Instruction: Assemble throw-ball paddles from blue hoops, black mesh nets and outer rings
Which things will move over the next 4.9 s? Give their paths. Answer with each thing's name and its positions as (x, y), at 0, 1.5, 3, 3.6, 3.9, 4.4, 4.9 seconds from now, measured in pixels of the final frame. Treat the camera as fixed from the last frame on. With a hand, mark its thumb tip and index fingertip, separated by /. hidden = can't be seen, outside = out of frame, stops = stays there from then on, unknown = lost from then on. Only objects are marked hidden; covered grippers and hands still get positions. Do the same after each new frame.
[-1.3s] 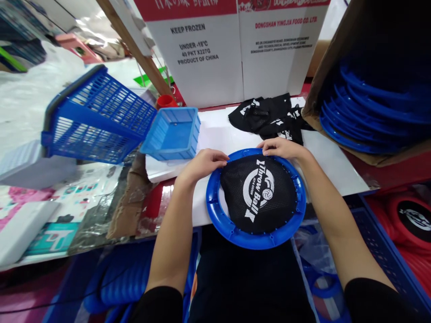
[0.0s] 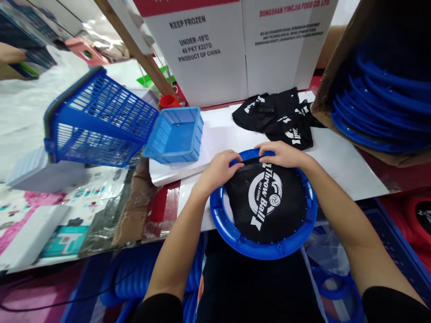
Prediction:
left hand: (243, 164)/(243, 165) (239, 159)/(242, 159) (250, 170)/(251, 166) (248, 164)/(250, 164) (245, 160)/(247, 163) (244, 158)/(247, 158) (246, 162)/(248, 164)
right hand: (260, 163)/(258, 161) (260, 153)/(258, 156) (256, 165)/(248, 162) (255, 166)/(255, 164) (252, 159)/(253, 161) (252, 155)/(251, 158) (250, 156)/(251, 161)

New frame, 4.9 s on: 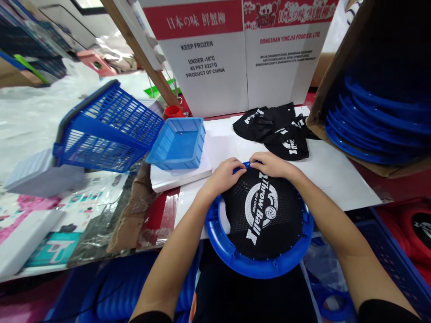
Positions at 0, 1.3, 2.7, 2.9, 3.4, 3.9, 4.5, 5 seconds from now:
blue hoop with black mesh net: (260, 214) (257, 212) (260, 212) (260, 215) (260, 211) (258, 206) (253, 198) (253, 201)
left hand: (245, 169)/(247, 171) (243, 196)/(236, 189) (244, 193)/(233, 189) (245, 196)/(232, 191) (247, 179)/(243, 179) (240, 173)/(237, 174) (236, 163)/(234, 166) (231, 162)/(233, 166)
right hand: (250, 164)/(251, 168) (264, 177)/(259, 170) (259, 176)/(255, 175) (259, 182)/(257, 181) (261, 179)/(262, 175) (261, 167)/(258, 167) (260, 159)/(256, 160) (260, 157)/(256, 161)

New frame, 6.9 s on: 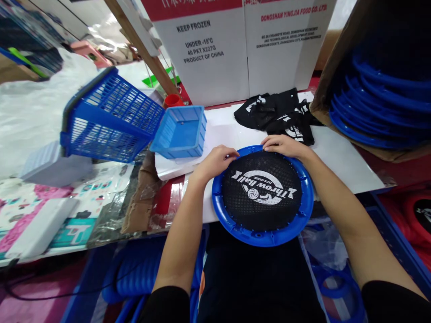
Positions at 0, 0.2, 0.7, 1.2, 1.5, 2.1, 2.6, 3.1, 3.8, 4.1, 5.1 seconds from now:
left hand: (234, 158)/(241, 159) (243, 157)/(246, 158) (247, 166)/(247, 165) (247, 165)/(246, 165) (247, 166)/(245, 165) (244, 162)/(242, 162) (241, 158)/(242, 160) (241, 154)/(243, 152) (241, 155)/(241, 154) (241, 154)/(244, 152) (241, 155)/(248, 155)
right hand: (264, 151)/(262, 153) (264, 152)/(262, 154) (267, 152)/(266, 153) (270, 161)/(271, 162) (272, 160)/(273, 161) (259, 163)/(252, 158) (254, 157)/(253, 160) (257, 151)/(257, 155) (257, 151)/(256, 155) (247, 156)/(248, 158) (249, 151)/(252, 155)

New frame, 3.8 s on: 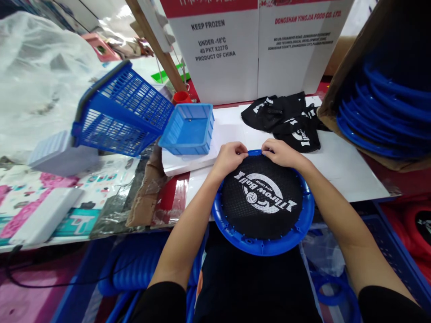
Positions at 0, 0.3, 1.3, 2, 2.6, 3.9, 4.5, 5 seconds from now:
smooth blue outer ring: hidden hidden hidden hidden hidden (423, 103) (430, 102) (316, 168)
left hand: (247, 155)/(248, 154) (248, 154)/(250, 152) (247, 154)/(254, 155) (252, 157)/(256, 158) (255, 159)/(255, 160) (260, 162)/(262, 158) stops
right hand: (263, 152)/(262, 155) (254, 156)/(254, 158) (255, 152)/(258, 155) (255, 150)/(255, 154) (256, 151)/(256, 153) (389, 113)/(393, 101) (410, 100)/(411, 100) (414, 195)/(402, 189)

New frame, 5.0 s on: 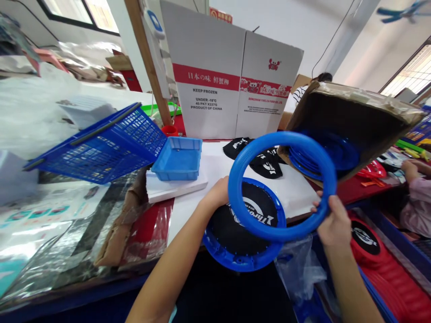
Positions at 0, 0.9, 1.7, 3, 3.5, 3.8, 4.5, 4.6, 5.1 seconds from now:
blue hoop with black mesh net: (244, 222) (237, 219) (262, 221) (271, 238) (269, 236) (270, 236) (267, 233) (267, 233) (269, 237)
smooth blue outer ring: (282, 186) (244, 218) (284, 190) (270, 229) (270, 231) (271, 230) (267, 229) (267, 229) (269, 232)
left hand: (239, 187)/(242, 183) (213, 249)/(221, 233) (243, 236)/(249, 216) (268, 274)/(275, 244) (272, 277)/(277, 253) (270, 276)/(279, 253) (262, 272)/(273, 249) (261, 271)/(272, 247) (269, 278)/(274, 245)
right hand: (327, 194)/(324, 194) (274, 227)/(270, 217) (324, 223)/(313, 197) (336, 259)/(312, 237) (340, 264)/(317, 242) (340, 264)/(318, 243) (337, 266)/(315, 245) stops

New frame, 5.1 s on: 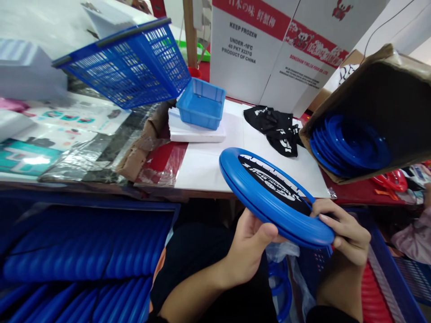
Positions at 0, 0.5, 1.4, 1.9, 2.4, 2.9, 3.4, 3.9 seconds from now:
blue hoop with black mesh net: (275, 196) (276, 196) (262, 200) (252, 195) (250, 186) (249, 186) (249, 180) (243, 184)
smooth blue outer ring: (275, 193) (276, 194) (262, 200) (252, 195) (250, 186) (249, 186) (248, 180) (242, 184)
left hand: (272, 223)/(278, 204) (273, 227)/(277, 213) (240, 216)/(250, 207) (235, 216)/(228, 211) (245, 220)/(236, 210) (246, 220)/(237, 208) (248, 214)/(236, 200) (237, 217)/(230, 205)
right hand: (335, 241)/(320, 218) (337, 247)/(322, 220) (303, 252)/(289, 235) (269, 242)/(262, 230) (284, 215)/(276, 208) (278, 214)/(275, 210) (281, 201)/(287, 195) (284, 207)/(278, 202)

